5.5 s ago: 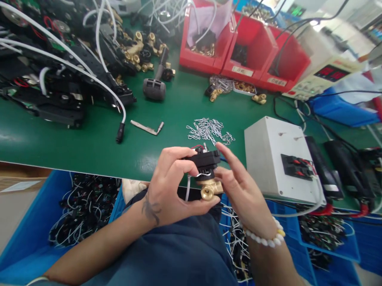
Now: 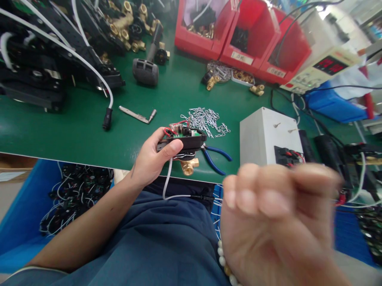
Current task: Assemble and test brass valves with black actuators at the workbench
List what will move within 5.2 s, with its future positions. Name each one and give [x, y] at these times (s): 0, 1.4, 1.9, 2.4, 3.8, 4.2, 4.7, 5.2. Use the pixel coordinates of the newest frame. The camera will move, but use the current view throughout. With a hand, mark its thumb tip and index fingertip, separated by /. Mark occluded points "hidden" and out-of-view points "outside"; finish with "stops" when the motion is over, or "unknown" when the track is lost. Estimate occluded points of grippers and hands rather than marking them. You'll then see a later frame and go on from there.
black actuator with brass valve assembly: [186, 147] [184, 144] [184, 144] [181, 140] [199, 164] [199, 164] [200, 159] [200, 159]
left hand: [181, 140]/[181, 132] [178, 131]/[183, 131] [176, 130]/[183, 133] [168, 122]/[185, 130] [198, 159]/[194, 144] [197, 153]/[196, 144] [185, 136]/[201, 143] [181, 133]/[200, 137]

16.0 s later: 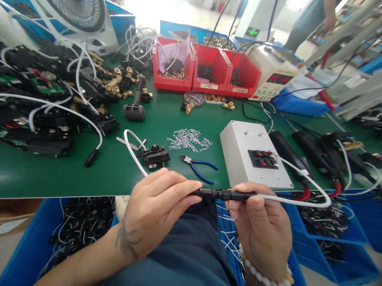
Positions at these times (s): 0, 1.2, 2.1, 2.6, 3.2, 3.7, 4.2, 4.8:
black actuator with white cable: [156, 156] [159, 161] [170, 179] [182, 199] [184, 185] [171, 174] [170, 174] [168, 175]
white test cable with black connector: [313, 205] [264, 193] stops
left hand: [196, 193]/[198, 187] [150, 153]/[145, 149] unknown
right hand: [254, 194]/[238, 188] [277, 140]/[274, 134] [255, 135]/[247, 132] [253, 132]/[247, 132] [209, 200]/[209, 156] [173, 178]/[176, 164] stops

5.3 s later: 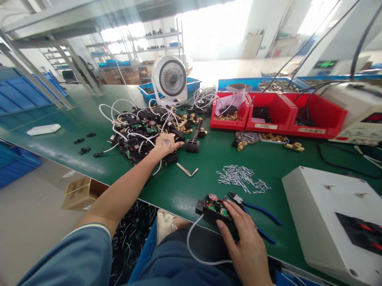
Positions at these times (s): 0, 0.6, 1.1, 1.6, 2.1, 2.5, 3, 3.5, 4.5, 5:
black actuator with white cable: [216, 211] [215, 210] [218, 210] [220, 210] [223, 210] [211, 189] [233, 207] [241, 200] [228, 205] [223, 202]
brass valve with black collar: hidden [170, 138] [227, 226] [231, 235] [257, 239] [234, 236] [234, 243] [240, 229] [235, 229] [228, 223]
left hand: [179, 143]/[174, 139] [172, 133]/[169, 141] [242, 252]/[238, 218] [228, 212]/[232, 225] [230, 220]/[224, 194] [212, 177]/[219, 174] [231, 210]/[242, 191] [240, 247]/[231, 188] [236, 243]/[226, 197] [227, 232]/[221, 193]
right hand: [220, 220]/[223, 203] [228, 219]/[228, 205] [237, 237]/[226, 207] [226, 249]/[236, 221] [264, 255]/[257, 228] [243, 246]/[233, 219] [243, 244]/[232, 222] [252, 233]/[241, 214] [258, 195]/[255, 187] [261, 194]/[261, 196]

